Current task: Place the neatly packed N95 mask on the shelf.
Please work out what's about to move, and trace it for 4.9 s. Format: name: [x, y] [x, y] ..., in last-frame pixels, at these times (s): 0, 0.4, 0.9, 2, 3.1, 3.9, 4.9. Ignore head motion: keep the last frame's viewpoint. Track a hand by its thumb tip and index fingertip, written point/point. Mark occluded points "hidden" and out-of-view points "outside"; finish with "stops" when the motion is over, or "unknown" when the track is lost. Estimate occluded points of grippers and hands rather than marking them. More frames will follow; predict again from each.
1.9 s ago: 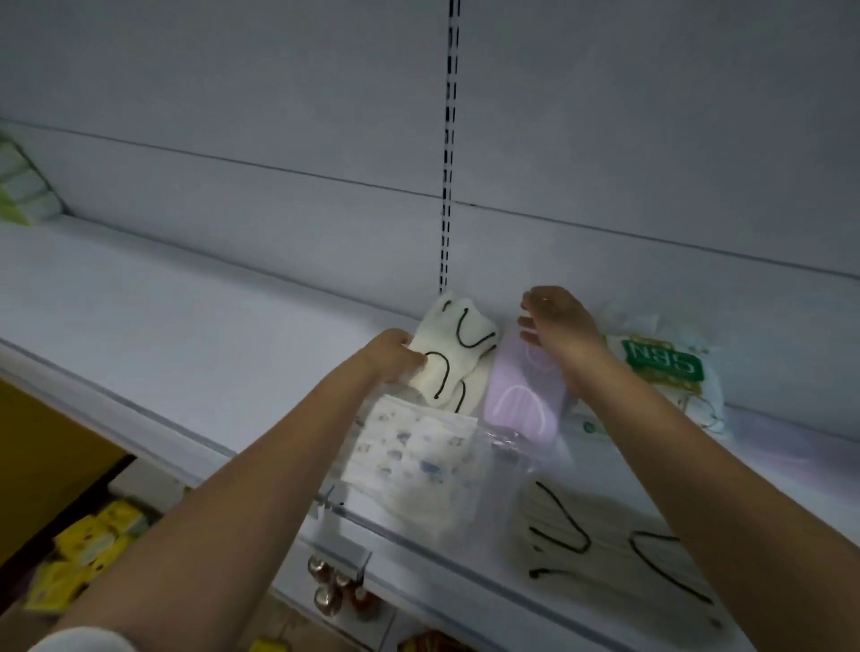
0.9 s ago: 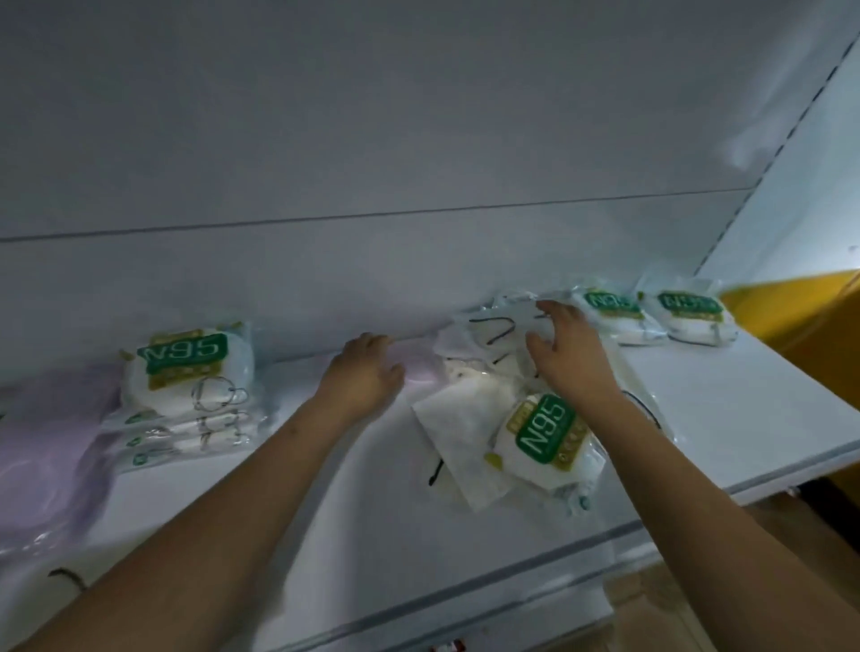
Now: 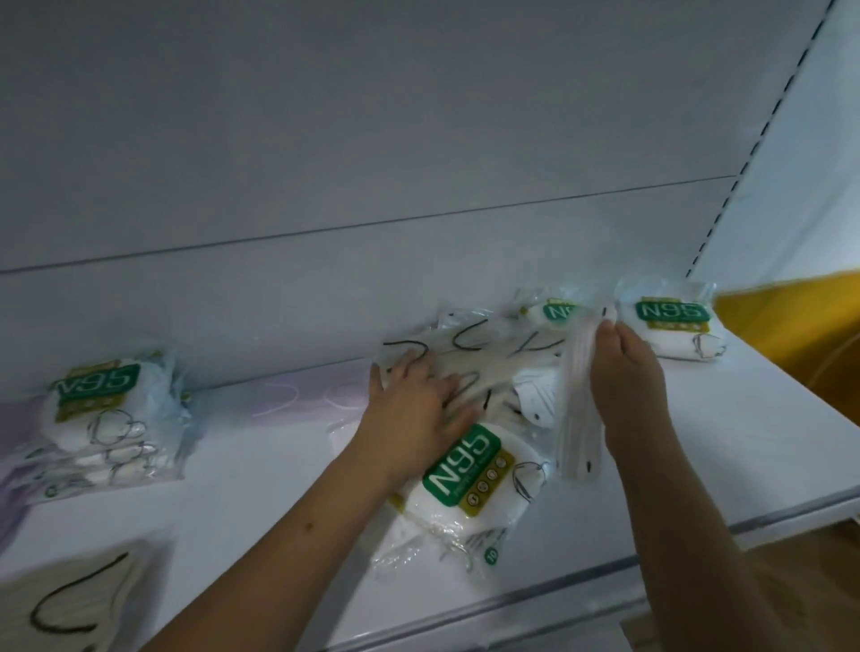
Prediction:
bunch of wrapped beige masks with black loops: [497, 360] [497, 386] [493, 424] [559, 370] [651, 399] [615, 391] [504, 397]
left hand: [474, 401]/[465, 389] [478, 395]/[436, 338] [500, 396]/[493, 378] [562, 426]/[550, 359] [450, 384]/[453, 377] [375, 332]/[378, 336] [473, 285]/[476, 280]
right hand: [609, 325]/[589, 356] [583, 351]/[570, 372] [524, 381]/[507, 375] [555, 366]/[537, 364] [651, 380]/[645, 378] [618, 370]/[614, 369] [504, 346]/[507, 345]

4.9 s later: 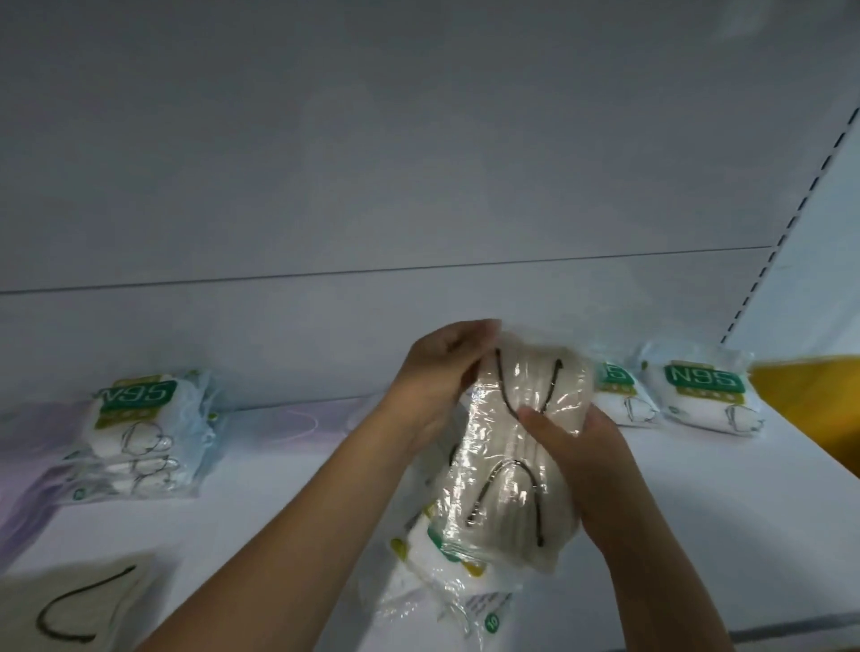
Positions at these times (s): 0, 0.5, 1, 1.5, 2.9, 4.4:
bunch of wrapped beige masks with black loops: [517, 450] [591, 455] [520, 435] [512, 427] [73, 604] [13, 622]
bunch of wrapped purple masks: [302, 425] [302, 425] [302, 425] [302, 425] [302, 425] [456, 403]
left hand: [494, 335]/[498, 331] [443, 423]/[433, 416] [466, 369]/[471, 383] [492, 469]/[483, 418] outside [291, 427]/[279, 441]
right hand: [521, 399]/[524, 397] [597, 423]/[598, 417] [577, 393]/[549, 393] [486, 413]/[501, 391] [56, 595]/[153, 532] [494, 409]/[485, 424]

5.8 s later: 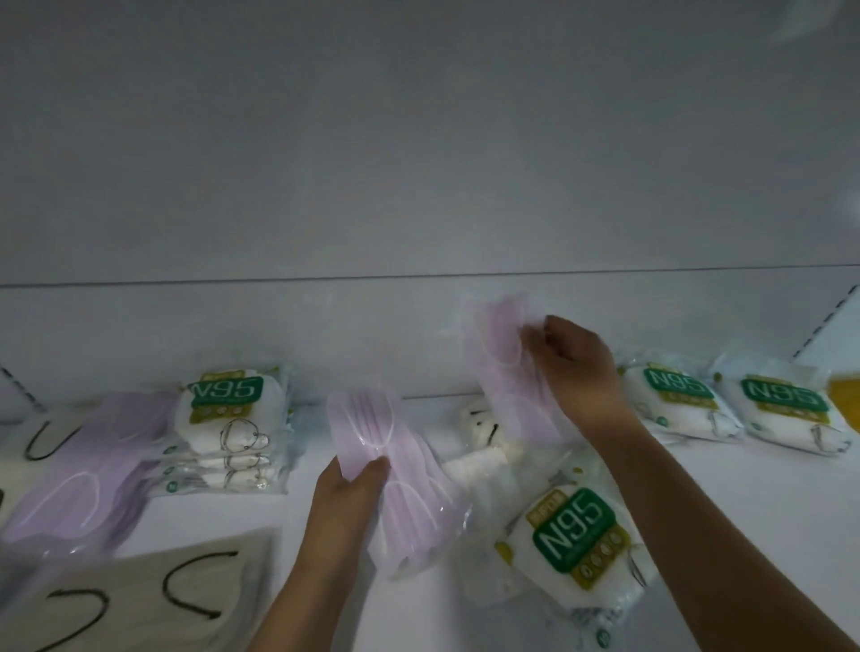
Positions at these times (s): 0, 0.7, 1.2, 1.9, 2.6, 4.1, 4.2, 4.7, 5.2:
N95 mask pack with green label: [578, 540] [578, 540] [578, 540] [578, 540] [578, 540] [578, 540] [578, 540] [578, 540] [543, 544]
bunch of wrapped purple masks: [396, 477] [365, 486] [365, 502] [154, 563] outside [341, 495] stops
bunch of wrapped blue-patterned white masks: [484, 491] [475, 510] [482, 412] [500, 430] [500, 430] [480, 421] [493, 427] [461, 394] [410, 439]
left hand: [381, 463]/[388, 458] [353, 475]/[361, 470] [355, 475]/[362, 468] [220, 507]/[219, 481] [70, 489]/[50, 458] [496, 421]/[504, 431] [503, 421]/[511, 431] [471, 395]/[478, 405] [415, 437]/[415, 429]
right hand: [530, 332]/[538, 357] [462, 477]/[462, 442] [534, 454]/[485, 436] [230, 503]/[225, 466] [149, 418]/[155, 398] [517, 437]/[506, 425] [534, 442]/[521, 425] [635, 487]/[654, 456] [522, 557]/[547, 459]

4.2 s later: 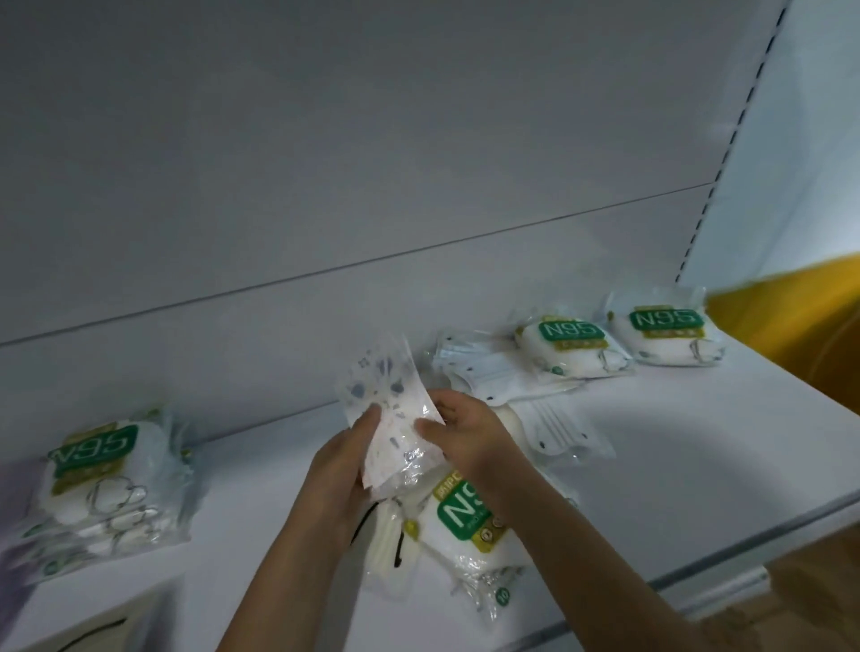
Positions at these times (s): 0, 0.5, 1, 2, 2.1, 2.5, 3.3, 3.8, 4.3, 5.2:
N95 mask pack with green label: [468, 518] [468, 518] [459, 519] [316, 426] stops
bunch of wrapped blue-patterned white masks: [392, 417] [341, 392] [306, 449] [263, 465] [275, 460] [300, 450] outside outside outside outside
bunch of wrapped cream masks with black loops: [387, 540] [387, 540] [387, 540] [387, 540] [387, 540] [387, 540] [387, 540] [387, 540] [387, 540] [381, 508]
left hand: [383, 410]/[401, 417] [346, 392]/[351, 401] [305, 447]/[308, 439] [249, 466]/[259, 458] [260, 466]/[270, 454] [271, 459]/[281, 440] outside outside outside [377, 535]/[351, 515]
right hand: [419, 423]/[405, 410] [536, 440]/[553, 405] [423, 540]/[444, 435] [414, 535]/[388, 458] [406, 507]/[390, 486] [332, 431]/[331, 386] outside outside outside [424, 529]/[447, 448]

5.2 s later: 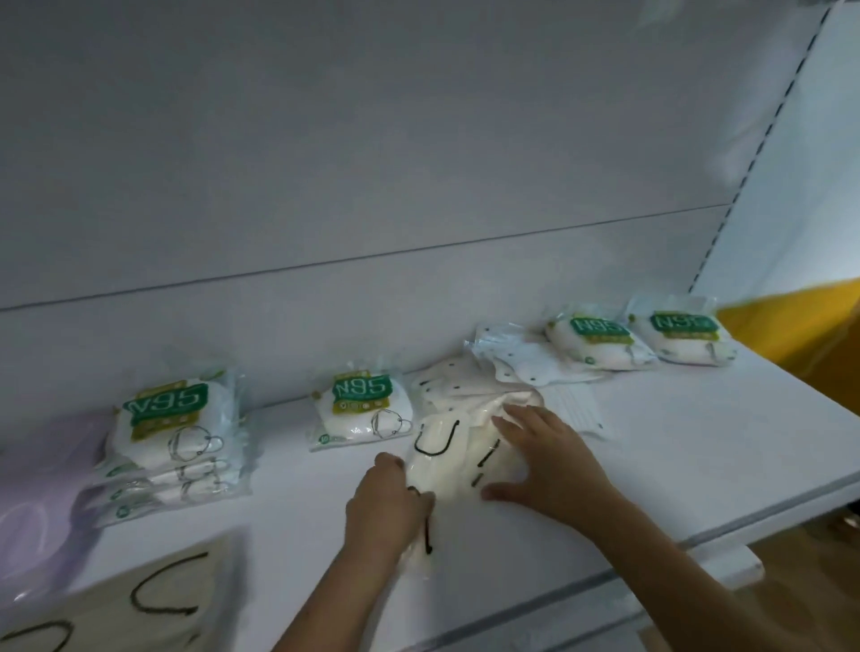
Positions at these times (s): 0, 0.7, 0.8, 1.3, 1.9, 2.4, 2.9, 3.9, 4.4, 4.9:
bunch of wrapped cream masks with black loops: [437, 470] [406, 500] [426, 497] [374, 445] [371, 486] [419, 401] [364, 452] [360, 442] [356, 474] [391, 477]
left hand: [432, 495]/[405, 477] [418, 494]/[422, 491] [371, 506]/[372, 484] [381, 456]/[372, 453] [355, 458]/[351, 478] [457, 409]/[444, 401] [330, 440]/[339, 436] [366, 439]/[369, 434] [361, 467]/[358, 458] [393, 474]/[392, 464]
right hand: [479, 489]/[492, 423] [471, 355]/[455, 345] [440, 429]/[398, 428] [466, 451]/[443, 426] [523, 357]/[528, 375] [451, 415]/[445, 429] [437, 381]/[429, 390] [419, 461]/[428, 468] [494, 484]/[497, 484] [526, 472]/[567, 397]

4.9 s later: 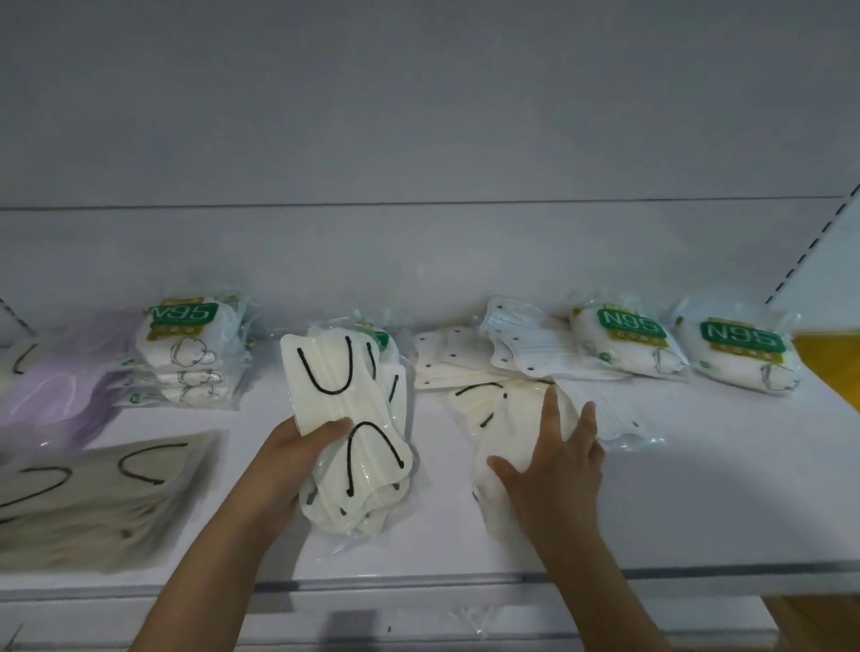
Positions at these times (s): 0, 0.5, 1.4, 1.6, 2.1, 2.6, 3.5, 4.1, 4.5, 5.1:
bunch of wrapped cream masks with black loops: [349, 423] [394, 405] [387, 453] [392, 458] [381, 453] [383, 435] [436, 402] [290, 344] outside outside
left hand: [349, 421]/[355, 412] [392, 401]/[409, 396] [358, 407]/[380, 416] [377, 406]/[409, 418] [382, 441]/[390, 429] [386, 420]/[399, 405] [449, 442]/[446, 402] [287, 417]/[282, 377] outside outside
right hand: [493, 454]/[558, 388] [444, 396]/[488, 314] [455, 417]/[444, 401] [437, 467]/[394, 465] [523, 399]/[526, 392] [576, 280]/[567, 276] [423, 391]/[453, 313] [267, 297]/[273, 280] outside outside/[28, 297]

